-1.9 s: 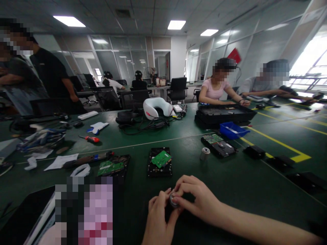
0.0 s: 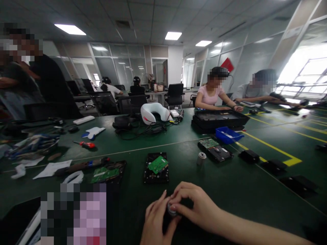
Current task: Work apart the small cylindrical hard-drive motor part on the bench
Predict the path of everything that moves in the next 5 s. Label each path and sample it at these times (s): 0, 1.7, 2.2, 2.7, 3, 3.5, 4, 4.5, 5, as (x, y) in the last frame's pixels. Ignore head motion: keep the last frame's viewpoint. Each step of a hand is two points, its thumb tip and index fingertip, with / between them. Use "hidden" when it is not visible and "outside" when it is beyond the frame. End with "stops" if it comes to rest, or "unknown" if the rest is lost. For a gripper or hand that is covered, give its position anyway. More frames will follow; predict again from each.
right hand: (173, 208)/(173, 208) (177, 201)/(174, 198) (176, 207)/(172, 204) (177, 209)/(173, 205) (177, 208)/(169, 203) (174, 205)/(171, 206) (177, 206)/(175, 207) (180, 190)/(181, 193) (182, 190)/(188, 198)

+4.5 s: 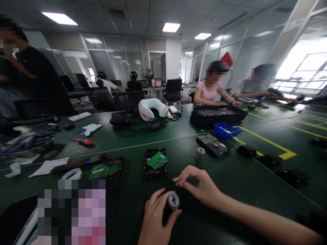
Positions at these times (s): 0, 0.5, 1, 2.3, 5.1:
right hand: (180, 185)/(181, 187) (182, 185)/(187, 192) (179, 201)/(184, 210) (180, 184)/(185, 185) (176, 196)/(188, 201)

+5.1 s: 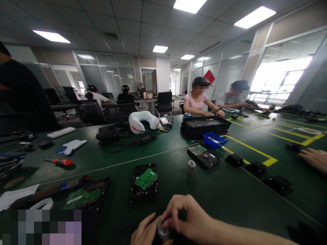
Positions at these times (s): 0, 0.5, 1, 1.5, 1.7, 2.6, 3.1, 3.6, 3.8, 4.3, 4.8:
right hand: (165, 224)/(178, 229) (164, 230)/(177, 236) (162, 231)/(176, 229) (170, 209)/(182, 206) (175, 222)/(180, 216) (163, 228)/(158, 226) (161, 229)/(167, 231) (165, 225)/(162, 224) (165, 226)/(166, 231) (164, 221)/(164, 223) (167, 211)/(163, 207)

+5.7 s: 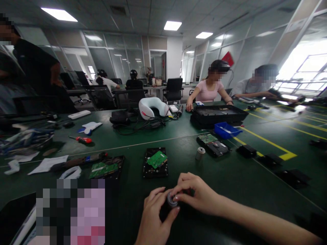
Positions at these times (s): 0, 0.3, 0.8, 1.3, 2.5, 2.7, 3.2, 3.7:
right hand: (174, 199)/(169, 196) (173, 202)/(169, 197) (174, 199)/(171, 196) (181, 180)/(180, 181) (185, 185)/(182, 183) (180, 183)/(177, 181) (183, 188)/(179, 185) (188, 193)/(184, 190)

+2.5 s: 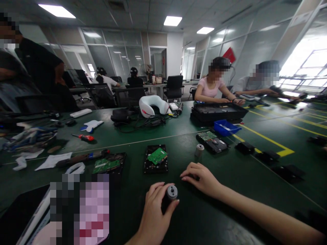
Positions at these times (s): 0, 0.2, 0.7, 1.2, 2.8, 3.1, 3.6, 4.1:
left hand: (174, 199)/(173, 186) (173, 200)/(174, 186) (174, 199)/(173, 186) (174, 198)/(174, 186) outside outside outside outside
right hand: (184, 180)/(182, 178) (179, 177)/(176, 175) (182, 181)/(178, 179) (187, 186)/(184, 184) (189, 178)/(185, 175) (192, 172)/(188, 171) (194, 164)/(190, 162) (190, 161)/(186, 159)

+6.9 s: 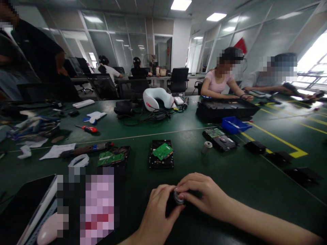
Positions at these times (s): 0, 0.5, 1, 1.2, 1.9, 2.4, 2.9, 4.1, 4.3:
small cylindrical metal motor part: (179, 197) (177, 197) (170, 191) (169, 190) (173, 191) (174, 192) (173, 193) (172, 192) (170, 190)
left hand: (178, 205)/(179, 191) (176, 203)/(177, 191) (172, 197)/(171, 186) (171, 196)/(169, 183) (176, 199)/(175, 186) (175, 199)/(174, 186) (175, 199)/(174, 187) (174, 197)/(174, 185) (172, 195)/(172, 183)
right hand: (181, 197)/(175, 194) (180, 199)/(173, 192) (183, 180)/(180, 180) (183, 187)/(180, 182) (175, 195)/(173, 191) (175, 192)/(174, 188) (179, 193)/(172, 185) (183, 175)/(179, 174) (185, 183)/(181, 180)

